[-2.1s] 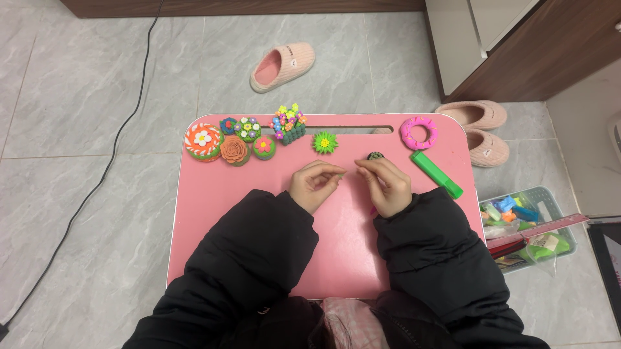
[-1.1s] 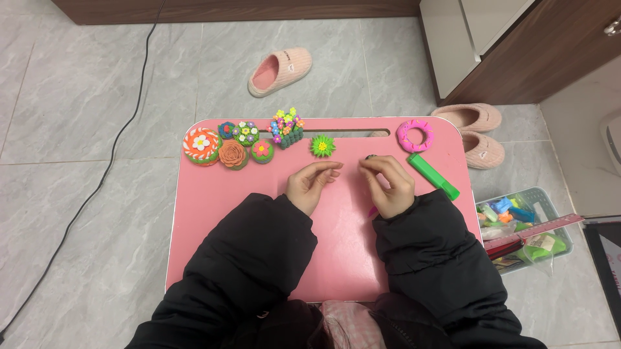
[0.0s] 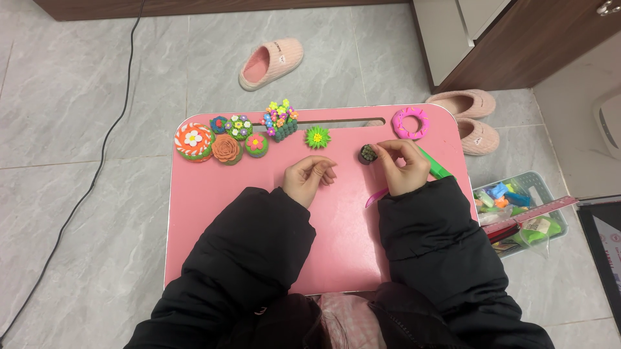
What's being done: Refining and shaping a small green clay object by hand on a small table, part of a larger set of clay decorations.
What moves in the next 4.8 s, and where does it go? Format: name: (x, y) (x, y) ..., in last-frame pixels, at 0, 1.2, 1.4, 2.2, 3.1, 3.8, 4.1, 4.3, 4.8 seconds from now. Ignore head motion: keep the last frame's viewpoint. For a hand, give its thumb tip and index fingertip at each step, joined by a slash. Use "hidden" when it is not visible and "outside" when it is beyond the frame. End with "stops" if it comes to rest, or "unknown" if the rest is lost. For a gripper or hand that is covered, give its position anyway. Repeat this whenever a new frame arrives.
left hand: (326, 161)/(332, 167) (335, 167)/(338, 161) (337, 168)/(341, 170) (338, 174)/(341, 177) (333, 170)/(336, 172) (331, 165)/(334, 165) (335, 166)/(335, 160) (338, 173)/(332, 167) (321, 159)/(331, 157)
right hand: (374, 146)/(379, 145) (355, 162)/(354, 154) (341, 174)/(339, 167) (348, 172)/(348, 171) (356, 174)/(353, 174) (347, 167)/(345, 167) (344, 170)/(345, 168) (349, 166)/(345, 166) (348, 162)/(344, 160)

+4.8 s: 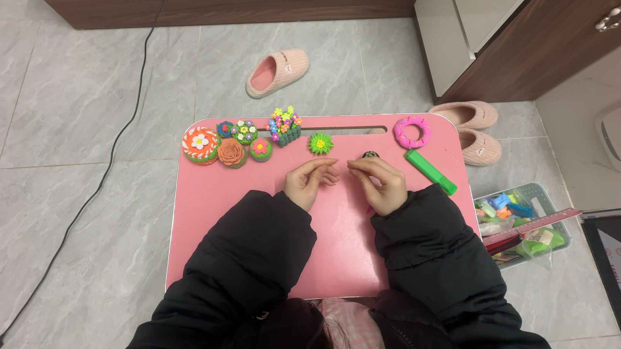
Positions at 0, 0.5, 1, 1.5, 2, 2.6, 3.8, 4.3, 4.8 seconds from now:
left hand: (324, 165)/(334, 163) (330, 172)/(335, 169) (335, 175)/(335, 172) (327, 168)/(335, 165) (334, 170)/(334, 171) (335, 169)/(336, 169) (342, 176)/(341, 171) (339, 177)/(336, 180) (342, 178)/(338, 177)
right hand: (351, 167)/(347, 165) (351, 175)/(351, 172) (355, 169)/(353, 169) (372, 158)/(364, 155) (388, 149)/(395, 144) (382, 158)/(388, 150) (339, 187)/(343, 175) (343, 182)/(341, 179) (345, 182)/(344, 179)

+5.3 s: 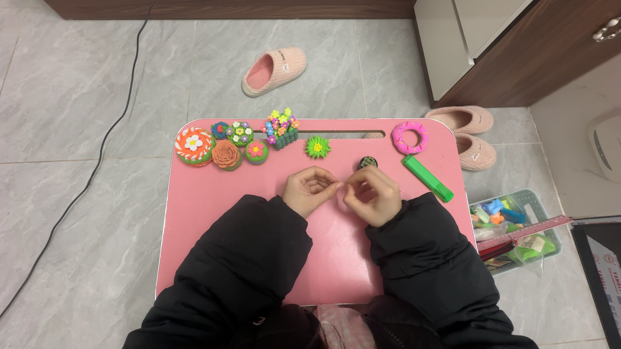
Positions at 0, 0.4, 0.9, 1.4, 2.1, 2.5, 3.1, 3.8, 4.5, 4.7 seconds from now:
left hand: (339, 187)/(334, 181) (336, 185)/(333, 180) (335, 184)/(331, 178) (335, 184)/(336, 177) (337, 181)/(334, 177) (338, 182)/(334, 178) (338, 182)/(334, 177) (330, 185)/(331, 167) (332, 189)/(335, 177) (331, 188)/(338, 179)
right hand: (347, 184)/(346, 184) (350, 180)/(345, 178) (349, 176)/(347, 174) (350, 174)/(353, 175) (375, 156)/(378, 153) (362, 162)/(367, 160) (359, 166)/(364, 159) (337, 191)/(335, 185) (343, 184)/(343, 183) (356, 177)/(349, 175)

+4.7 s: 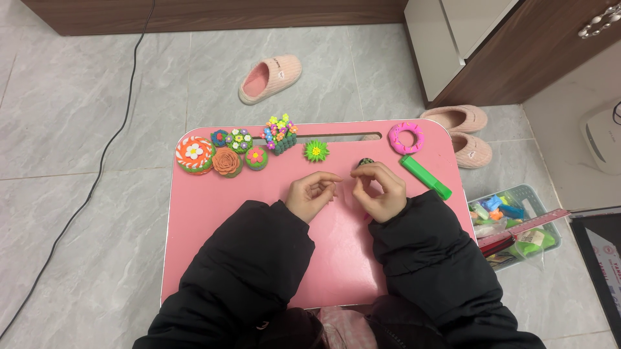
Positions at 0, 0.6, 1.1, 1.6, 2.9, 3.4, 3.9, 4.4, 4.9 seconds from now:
left hand: (332, 189)/(339, 181) (334, 188)/(341, 182) (333, 189)/(340, 182) (334, 189)/(341, 183) (334, 189)/(341, 183) (335, 188)/(342, 182) (332, 184)/(331, 164) (331, 186)/(334, 171) (332, 188)/(338, 178)
right hand: (357, 178)/(351, 176) (351, 175)/(355, 177) (355, 173)/(355, 173) (377, 159)/(373, 157) (367, 159)/(371, 155) (371, 158)/(370, 156) (356, 174)/(355, 166) (340, 190)/(338, 187) (353, 176)/(352, 174)

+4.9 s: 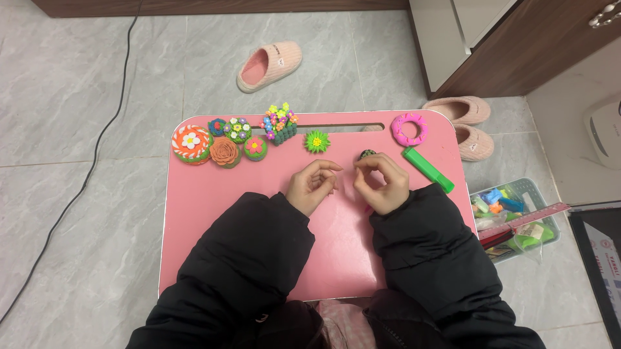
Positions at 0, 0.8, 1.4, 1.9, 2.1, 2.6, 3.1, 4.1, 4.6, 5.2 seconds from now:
left hand: (332, 180)/(338, 170) (332, 177)/(340, 170) (338, 173)/(338, 171) (339, 173)/(335, 173) (339, 173)/(335, 173) (339, 173)/(335, 173) (340, 174)/(336, 174) (335, 171)/(337, 184) (337, 172)/(338, 181) (338, 174)/(337, 177)
right hand: (354, 168)/(353, 166) (367, 155)/(364, 153) (366, 158)/(369, 156) (370, 154)/(376, 153) (384, 148)/(381, 148) (377, 149)/(384, 146) (376, 149)/(376, 147) (341, 179)/(341, 177) (352, 174)/(352, 173) (381, 153)/(383, 152)

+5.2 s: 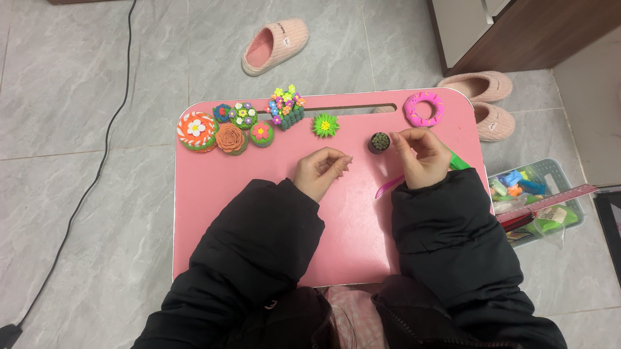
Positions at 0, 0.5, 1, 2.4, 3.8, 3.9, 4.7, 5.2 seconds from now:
right hand: (394, 136)/(396, 135) (394, 133)/(396, 131) (389, 140)/(396, 134) (351, 169)/(350, 167) (398, 134)/(398, 129) (389, 142)/(397, 136) (384, 137)/(389, 132) (379, 140)/(378, 134)

